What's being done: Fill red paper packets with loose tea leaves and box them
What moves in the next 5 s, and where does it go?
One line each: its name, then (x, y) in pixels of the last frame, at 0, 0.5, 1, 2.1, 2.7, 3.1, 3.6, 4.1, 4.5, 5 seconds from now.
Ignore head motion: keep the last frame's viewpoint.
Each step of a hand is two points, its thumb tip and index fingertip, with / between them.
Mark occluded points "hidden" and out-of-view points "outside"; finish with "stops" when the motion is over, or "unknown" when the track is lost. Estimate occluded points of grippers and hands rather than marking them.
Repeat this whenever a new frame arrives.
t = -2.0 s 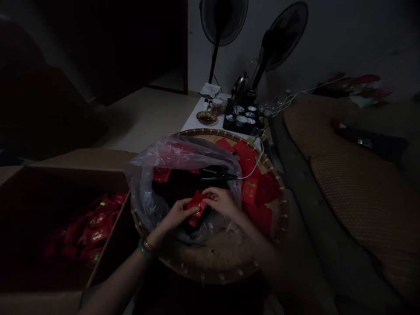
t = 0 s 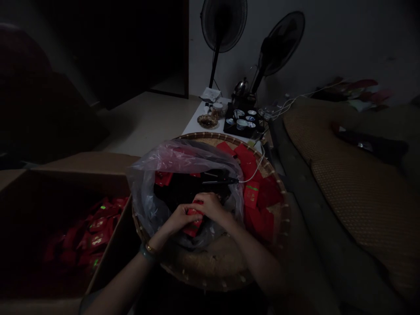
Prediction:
red tea packet: (194, 220) (192, 214) (195, 207) (209, 199) (209, 196) (210, 199) (210, 201) (210, 199) (208, 205) (204, 215)
left hand: (204, 218)/(202, 214) (200, 210)/(200, 207) (204, 204)/(201, 200) (219, 205)/(213, 199) (218, 204)/(213, 199) (220, 204)/(214, 199) (220, 206)/(213, 201) (220, 205)/(214, 200) (214, 202)/(211, 198) (201, 203)/(202, 205)
right hand: (189, 205)/(192, 206) (213, 185)/(211, 172) (215, 192)/(210, 178) (212, 188)/(210, 181) (217, 187)/(214, 178) (213, 189)/(211, 183) (212, 190)/(210, 183) (211, 180)/(211, 170) (208, 191)/(208, 194) (207, 205)/(206, 201)

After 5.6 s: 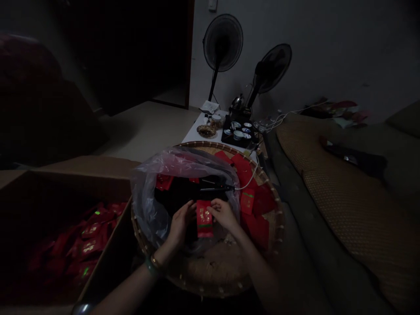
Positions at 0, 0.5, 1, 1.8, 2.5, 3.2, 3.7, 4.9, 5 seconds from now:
red tea packet: hidden hidden hidden (198, 212) (199, 212) (199, 217) (197, 220) (202, 211) (206, 207)
left hand: (189, 205)/(194, 202) (185, 206)/(187, 202) (186, 208)/(189, 203) (200, 214)/(201, 212) (200, 217)/(200, 218) (199, 220)/(200, 220) (197, 218)/(198, 216) (193, 220)/(194, 219) (187, 217)/(188, 216)
right hand: (205, 207)/(208, 207) (187, 180)/(187, 177) (188, 168)/(188, 167) (204, 206)/(197, 193) (199, 211)/(198, 195) (198, 214)/(196, 202) (202, 210)/(198, 205) (211, 205)/(208, 209) (217, 201)/(215, 206)

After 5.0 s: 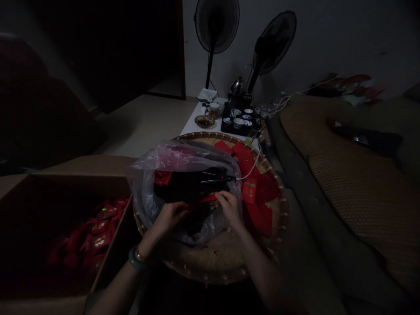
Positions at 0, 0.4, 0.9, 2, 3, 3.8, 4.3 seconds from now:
red tea packet: (206, 199) (202, 200) (201, 205) (203, 208) (197, 204) (184, 201) (182, 206)
red tea packet: (184, 208) (165, 192) (165, 192) (165, 192) (168, 190) (176, 191) (177, 193)
left hand: (188, 210)/(189, 209) (188, 206)/(188, 195) (190, 203)/(194, 206) (196, 217)/(203, 199) (190, 216)/(190, 191) (185, 202)/(179, 183) (184, 211)/(184, 193)
right hand: (216, 194)/(215, 199) (212, 193)/(213, 201) (205, 201)/(206, 208) (205, 196)/(194, 202) (200, 203)/(199, 206) (197, 217)/(189, 199) (196, 214)/(189, 201)

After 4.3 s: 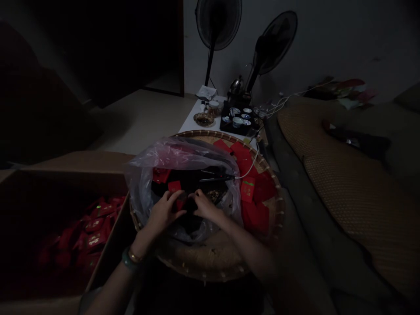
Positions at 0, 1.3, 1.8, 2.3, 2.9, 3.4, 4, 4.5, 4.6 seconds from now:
red tea packet: (180, 205) (185, 211) (185, 211) (190, 209) (196, 206) hidden hidden hidden hidden
left hand: (183, 210)/(183, 192) (168, 203)/(172, 199) (173, 207)/(175, 208) (194, 208)/(203, 203) (188, 206)/(198, 200) (192, 206)/(201, 202) (192, 205)/(199, 198) stops
right hand: (195, 213)/(187, 199) (209, 193)/(201, 195) (210, 196)/(205, 195) (212, 209)/(206, 193) (207, 207)/(204, 199) (204, 206)/(200, 196) (204, 208)/(197, 196) (205, 205)/(198, 204) (205, 203)/(197, 202)

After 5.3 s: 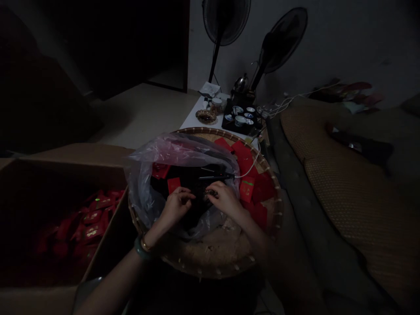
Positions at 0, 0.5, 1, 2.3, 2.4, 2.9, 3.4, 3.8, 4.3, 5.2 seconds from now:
red tea packet: hidden hidden hidden (199, 204) (200, 204) (198, 207) (195, 215) (194, 212) hidden hidden
left hand: (188, 201)/(195, 199) (187, 202)/(189, 193) (187, 204)/(189, 195) (199, 221)/(199, 217) (199, 220)/(200, 215) (203, 220)/(204, 213) (201, 222)/(206, 211) (202, 223)/(205, 205) (186, 209)/(188, 203) (188, 206)/(187, 198)
right hand: (209, 196)/(204, 191) (198, 205)/(194, 204) (196, 211)/(197, 209) (206, 197)/(206, 202) (208, 197)/(207, 199) (203, 212)/(204, 212) (205, 221)/(202, 220) (202, 217)/(199, 218) (193, 219)/(191, 219) (195, 195)/(193, 193)

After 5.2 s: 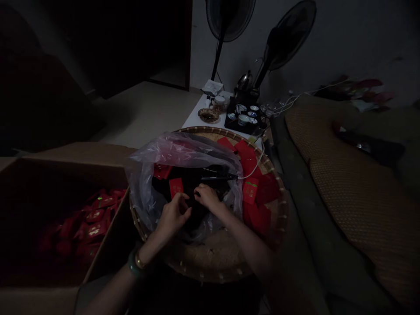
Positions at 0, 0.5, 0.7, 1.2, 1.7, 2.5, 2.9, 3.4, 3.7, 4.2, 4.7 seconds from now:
left hand: (190, 208)/(189, 200) (191, 207)/(190, 199) (193, 206)/(192, 199) (194, 208)/(194, 199) (194, 209)/(195, 200) (191, 210)/(194, 201) (191, 209)/(193, 202) (191, 209)/(194, 200) (194, 209)/(195, 202) (195, 212)/(194, 197) (202, 214)/(203, 214)
right hand: (197, 196)/(195, 194) (205, 192)/(207, 191) (209, 193)/(210, 191) (201, 211)/(200, 208) (205, 211)/(200, 210) (198, 219)/(199, 211) (198, 218)/(196, 210) (199, 217)/(198, 214) (199, 219)/(196, 212) (203, 216)/(202, 218) (201, 204)/(201, 199)

